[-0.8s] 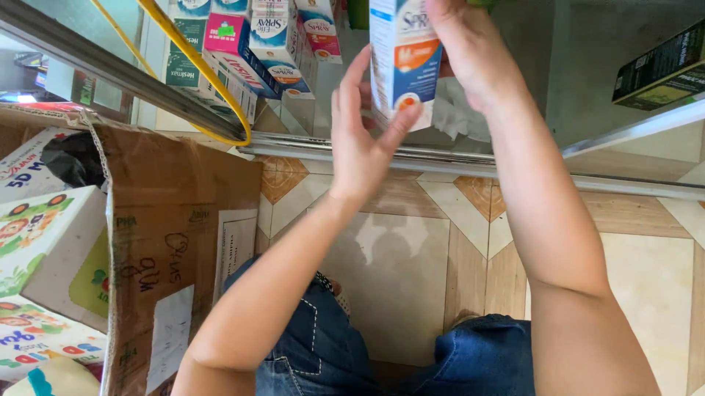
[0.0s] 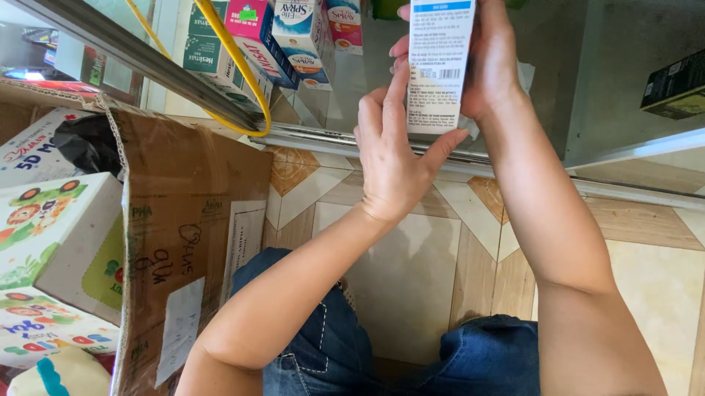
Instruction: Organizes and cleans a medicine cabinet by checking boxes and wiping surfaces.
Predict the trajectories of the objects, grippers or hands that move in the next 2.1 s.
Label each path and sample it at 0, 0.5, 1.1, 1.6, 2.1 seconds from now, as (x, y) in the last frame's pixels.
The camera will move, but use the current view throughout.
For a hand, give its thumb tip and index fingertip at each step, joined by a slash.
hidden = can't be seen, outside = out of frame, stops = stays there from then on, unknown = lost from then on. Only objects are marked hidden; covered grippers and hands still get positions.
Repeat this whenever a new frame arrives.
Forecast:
white, blue and orange spray box: (438, 61) (441, 49) outside hidden hidden
left hand: (462, 135)/(397, 63) (434, 124)/(383, 55) (499, 198)/(529, 150) (496, 191)/(504, 166) (501, 192)/(495, 180)
right hand: outside/(405, 11) (472, 12)/(449, 7) outside unknown

